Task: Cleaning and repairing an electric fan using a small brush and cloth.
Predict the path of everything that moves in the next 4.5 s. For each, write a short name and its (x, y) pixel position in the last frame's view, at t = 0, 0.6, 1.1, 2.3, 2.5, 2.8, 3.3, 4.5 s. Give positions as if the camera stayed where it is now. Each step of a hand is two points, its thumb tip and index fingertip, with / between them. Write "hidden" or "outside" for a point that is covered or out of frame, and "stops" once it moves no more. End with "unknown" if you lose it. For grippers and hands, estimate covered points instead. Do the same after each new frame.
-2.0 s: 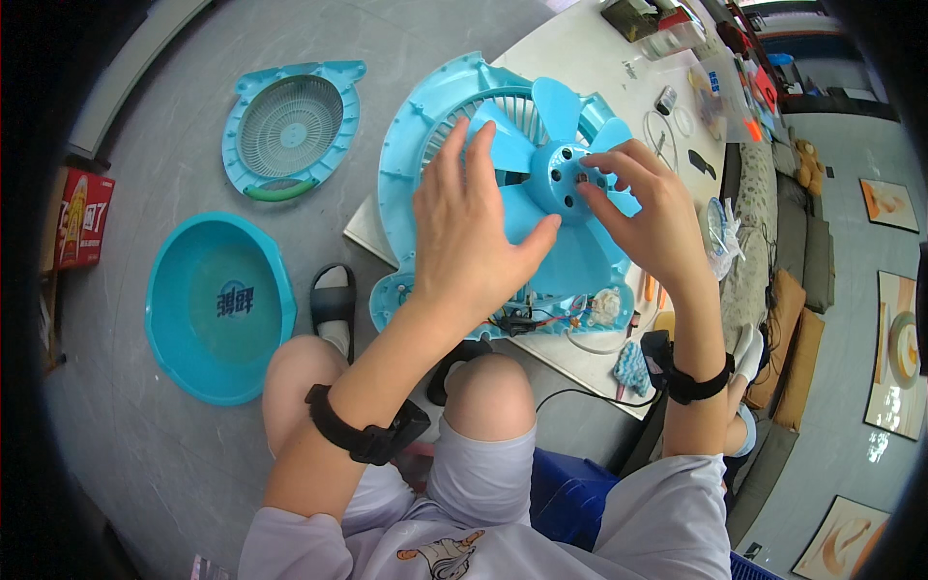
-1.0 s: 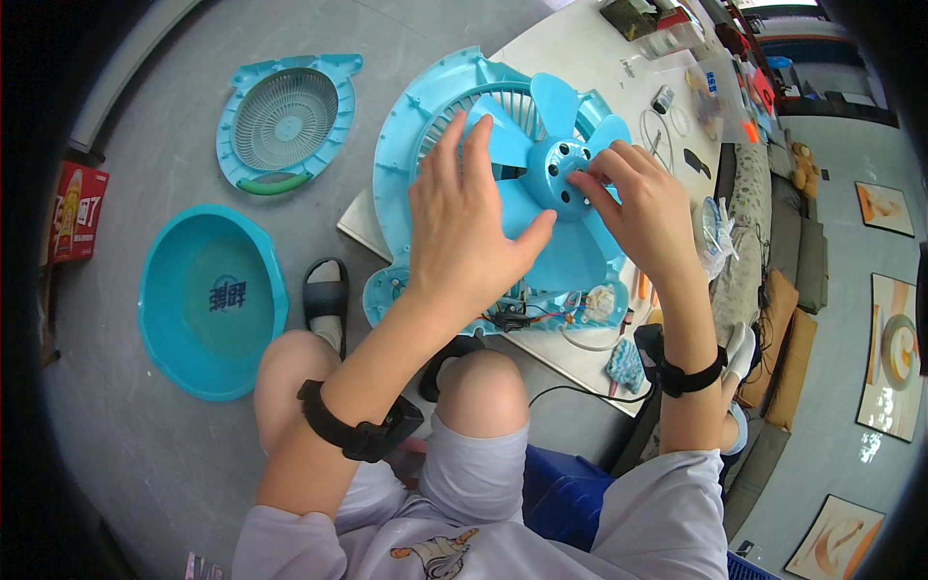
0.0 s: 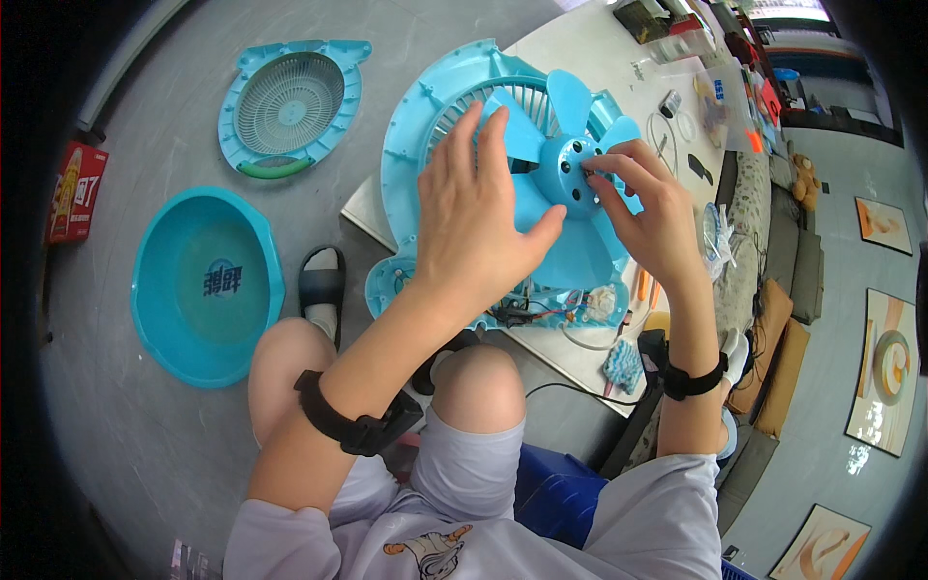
turquoise electric fan: (508, 186) (507, 187) (506, 188) (502, 191) (503, 190) (503, 190) (500, 192) (529, 204)
right hand: (592, 176)/(604, 172) (599, 177)/(599, 167) (598, 176)/(604, 166) (602, 178)/(608, 163) (599, 176)/(607, 164) (597, 173)/(609, 164) (592, 171)/(607, 167) (685, 228)/(690, 215)

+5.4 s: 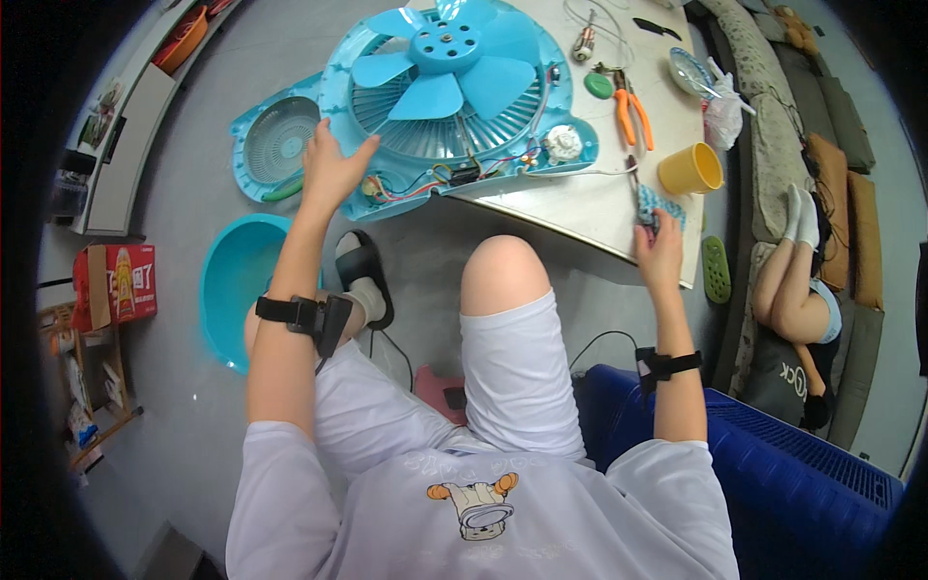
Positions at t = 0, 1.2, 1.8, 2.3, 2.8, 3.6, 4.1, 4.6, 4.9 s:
turquoise electric fan: (447, 96) (437, 124) (440, 121) (441, 126) stops
pink toothbrush: (637, 196) (520, 129) (500, 119) (497, 116) (514, 120) (506, 117) (515, 113) (514, 114) (518, 108)
left hand: (378, 133)/(323, 114) (374, 114)/(374, 106) (375, 107)/(376, 97) (376, 108)/(376, 103) (373, 110)/(371, 107) (372, 110)/(371, 111) (365, 112)/(360, 119) stops
right hand: (642, 224)/(655, 207) (569, 144)/(572, 134) (544, 117)/(556, 115) (540, 110)/(546, 105) (547, 116)/(552, 112) (541, 108)/(547, 103) (535, 108)/(541, 106) (550, 119)/(555, 119) (543, 107)/(550, 108)

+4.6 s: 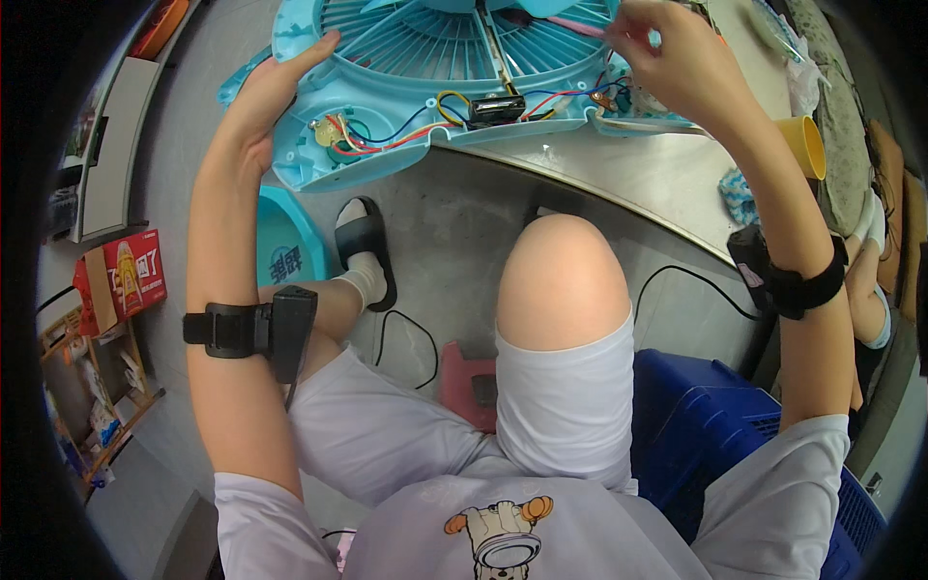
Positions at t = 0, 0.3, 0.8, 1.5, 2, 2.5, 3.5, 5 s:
pink toothbrush: (577, 26) (588, 14) (584, 25) (575, 21) (605, 35) (588, 19) (599, 31) (594, 35)
left hand: (344, 31)/(343, 54) (342, 33)/(339, 48) (338, 32)/(339, 38) (329, 43)/(330, 48) (331, 40)/(335, 48) (330, 37)/(338, 47) (330, 34)/(348, 37) (330, 37)/(346, 34)
right hand: (629, 44)/(635, 46) (619, 25)/(628, 29) (624, 41)/(637, 41) (612, 36)/(621, 35) (639, 42)/(649, 40) (620, 31)/(634, 32) stops

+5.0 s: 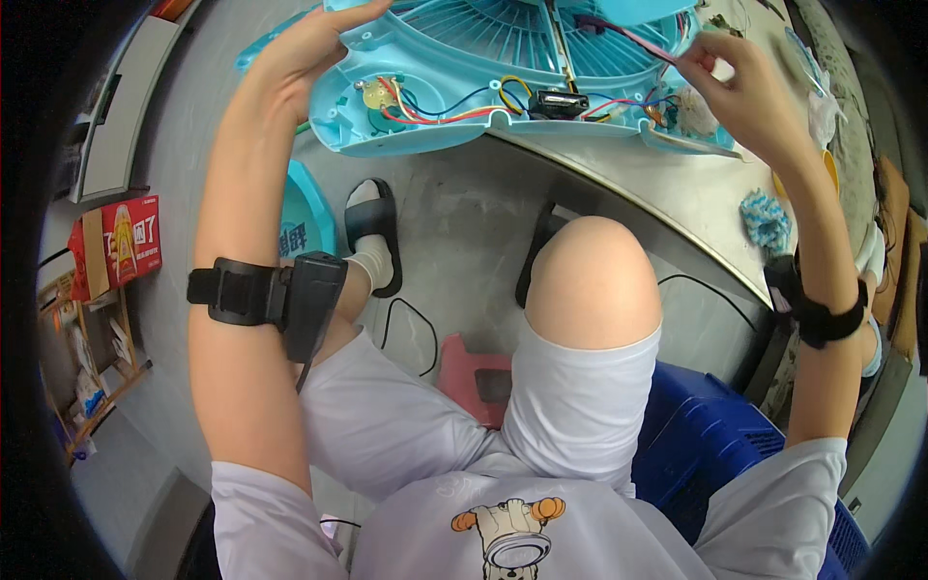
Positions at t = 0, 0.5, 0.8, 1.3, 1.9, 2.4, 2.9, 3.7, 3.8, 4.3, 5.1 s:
turquoise electric fan: (510, 49) (515, 46) (521, 48) (520, 47) (524, 46) (523, 46) (518, 43) (532, 34) stops
pink toothbrush: (652, 48) (654, 32) (660, 33) (666, 45) (669, 32) (643, 30) (652, 50) (647, 41) (654, 49) (647, 50) (644, 38)
left hand: (388, 2)/(402, 4) outside (394, 2)/outside outside outside/(404, 5) outside/(406, 3) (382, 6)/(390, 9) (411, 2)/(410, 11) (409, 2)/(414, 9) (408, 4)/(416, 11) outside/(419, 6)
right hand: (681, 54)/(695, 54) (678, 38)/(684, 34) (677, 37)/(689, 35) (686, 45)/(700, 43) (680, 40)/(695, 44) (663, 36)/(675, 36) (676, 58)/(687, 56) (672, 50)/(690, 58) (679, 58)/(694, 65) (669, 54)/(689, 60) (666, 51)/(686, 56)

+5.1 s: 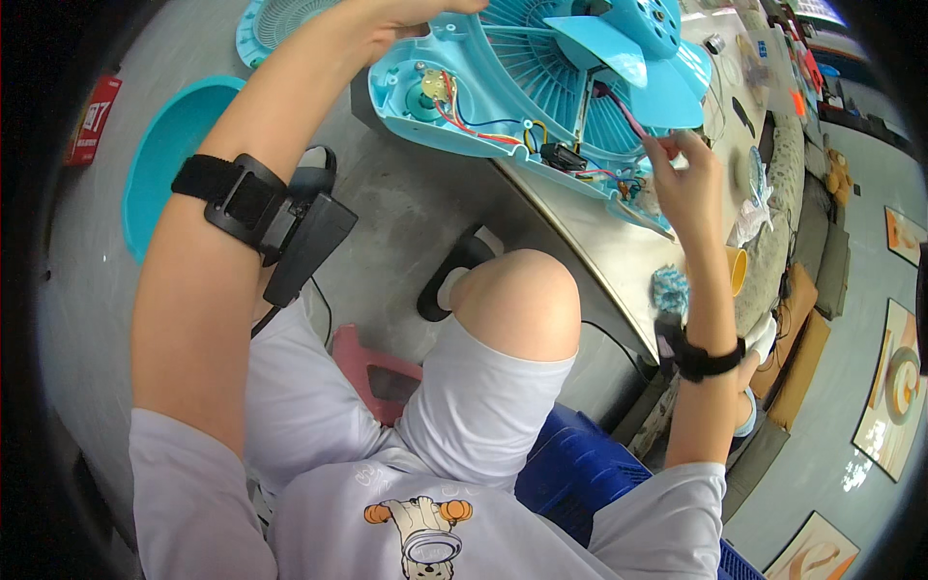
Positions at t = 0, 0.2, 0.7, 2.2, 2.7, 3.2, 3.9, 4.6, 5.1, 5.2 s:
turquoise electric fan: (548, 81) (548, 82) (550, 82) (526, 93) (528, 90) (536, 86) (538, 84) (547, 70) stops
pink toothbrush: (634, 123) (634, 136) (630, 104) (628, 118) (636, 133) (632, 130) (658, 152) (698, 275) (810, 310) (811, 287)
blue and white striped cloth: (670, 290) (670, 290) (670, 290) (670, 290) (670, 290) (670, 290) (670, 290) (668, 285) (715, 290) (716, 254)
left hand: (482, 6)/(473, 12) (482, 7)/(474, 12) (475, 5)/(463, 5) outside/(467, 10) outside/(465, 12) outside/(462, 13) outside/(461, 11) outside/(442, 9) (471, 2)/(459, 11) (468, 1)/(458, 9)
right hand: (646, 141)/(659, 148) (646, 146)/(657, 154) (649, 124)/(662, 135) (643, 133)/(656, 140) (655, 142)/(667, 148) (645, 141)/(658, 146) (672, 164)/(683, 168) (674, 291)/(687, 287) (795, 292)/(777, 291) (799, 269)/(780, 266)

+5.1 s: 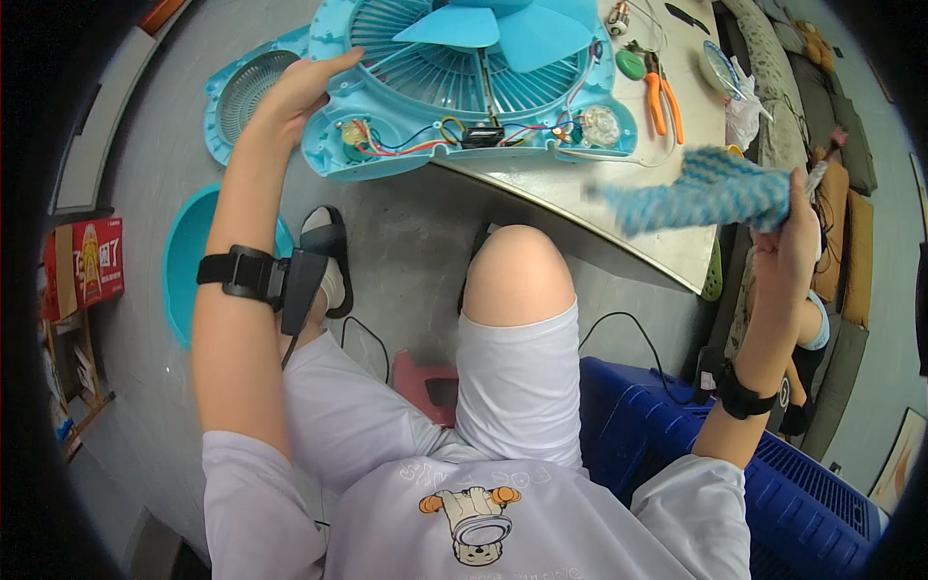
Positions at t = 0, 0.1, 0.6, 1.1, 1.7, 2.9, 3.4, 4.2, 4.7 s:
pink toothbrush: (815, 177) (803, 151) (706, 60) (671, 113) (562, 80) (562, 74) (555, 69) (595, 87) (608, 88)
blue and white striped cloth: (703, 196) (685, 158) (614, 79) (561, 110) (544, 112) (534, 84) (533, 84) (528, 83) (560, 103)
right hand: (791, 165)/(772, 172) (782, 137)/(761, 142) (672, 55)/(677, 68) (674, 125)/(680, 119) (578, 88)/(578, 88) (583, 94)/(581, 81) (592, 87)/(589, 84) (631, 107)/(627, 103) (589, 133)/(612, 103)

